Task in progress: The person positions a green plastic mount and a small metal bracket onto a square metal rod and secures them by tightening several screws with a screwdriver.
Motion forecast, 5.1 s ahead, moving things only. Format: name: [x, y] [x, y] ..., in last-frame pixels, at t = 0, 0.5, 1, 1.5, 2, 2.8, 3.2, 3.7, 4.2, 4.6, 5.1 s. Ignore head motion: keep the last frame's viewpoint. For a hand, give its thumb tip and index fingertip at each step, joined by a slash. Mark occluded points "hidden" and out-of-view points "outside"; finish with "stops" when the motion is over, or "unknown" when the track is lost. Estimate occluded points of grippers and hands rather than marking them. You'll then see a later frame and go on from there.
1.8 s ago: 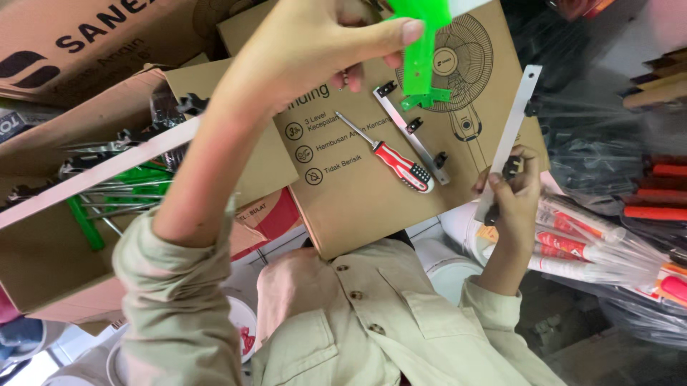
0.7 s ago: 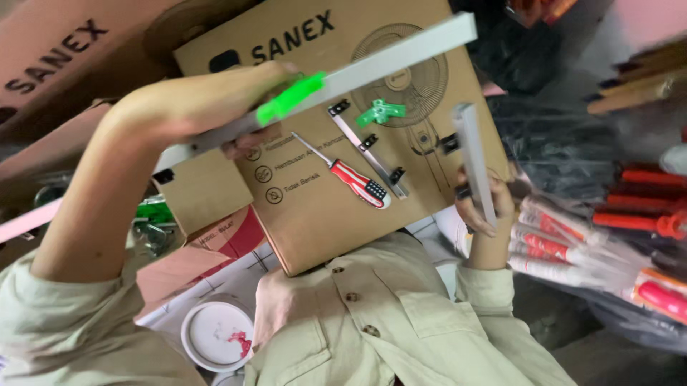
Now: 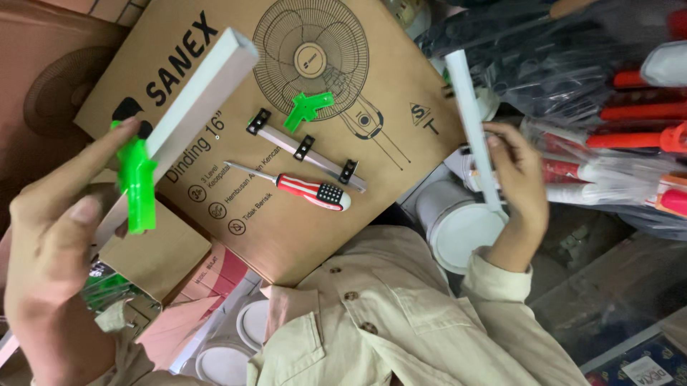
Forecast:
long square metal rod with black clips: [120, 209] [110, 209] [104, 216] [76, 222] [54, 259] [26, 274] [5, 289] [58, 273] [13, 267] [6, 275] [26, 270]
green plastic mount: [136, 175] [125, 185] [143, 174] [134, 162] [135, 163] [139, 156] [134, 166] [175, 146] [107, 138] [118, 145] [142, 148]
green plastic mount: [308, 107] [308, 107] [308, 107] [308, 107] [308, 107] [308, 107] [308, 107] [308, 107] [308, 107] [308, 107] [325, 80]
short metal bracket with black clips: [474, 131] [345, 121] [309, 172] [292, 199] [186, 218] [100, 279] [96, 375] outside [169, 306] [152, 318] [148, 325]
left hand: [116, 200]/[116, 127] [166, 192]/[142, 135] [177, 189]/[153, 133] [166, 180]/[143, 122] [161, 187]/[144, 137] [158, 187]/[142, 130] [114, 195]/[62, 95] [170, 188]/[115, 77] [100, 182]/[130, 128] [101, 191]/[98, 92] [124, 193]/[140, 112]
right hand: [488, 141]/[483, 128] [386, 151]/[393, 120] [374, 168]/[365, 152] [370, 176]/[359, 165] [236, 142]/[232, 124] [290, 176]/[289, 143] [315, 214]/[308, 180] [311, 224]/[303, 188] [286, 227]/[282, 210] [267, 214]/[264, 192] [317, 94]/[325, 73]

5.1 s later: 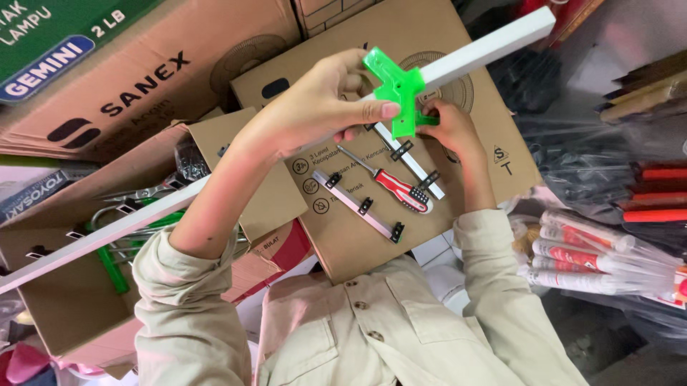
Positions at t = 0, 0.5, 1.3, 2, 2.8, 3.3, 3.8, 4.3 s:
long square metal rod with black clips: [268, 155] [275, 146] [270, 158] [273, 159] [261, 180] [265, 180] stops
green plastic mount: [398, 88] [389, 80] [396, 97] [398, 95] [385, 121] [389, 129] stops
green plastic mount: [425, 119] [413, 134] [388, 155] [419, 120] [379, 93] [416, 137] [410, 101] [435, 93]
left hand: [392, 106]/[390, 73] [385, 61]/[404, 69] [394, 98]/[391, 58] [396, 115]/[391, 71] [384, 150]/[370, 96] [390, 162]/[381, 88] [392, 152]/[390, 83] [392, 157]/[392, 82]
right hand: [417, 127]/[427, 113] [425, 126]/[426, 108] [399, 115]/[396, 91] [411, 128]/[421, 78] [402, 142]/[398, 107] [413, 156]/[408, 117] [445, 108]/[440, 100] [442, 96]/[440, 84]

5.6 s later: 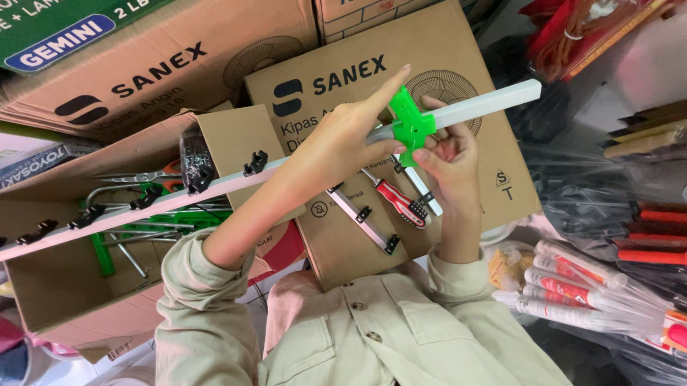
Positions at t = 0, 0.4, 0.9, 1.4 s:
green plastic mount: [408, 157] [402, 102] [403, 107] [392, 107]
left hand: [402, 150]/[408, 60] [410, 117]/[404, 97] [410, 124]/[397, 108] [401, 123]/[391, 106]
right hand: [417, 152]/[429, 101] [413, 151]/[427, 104] [414, 154]/[426, 109] [409, 149]/[412, 121]

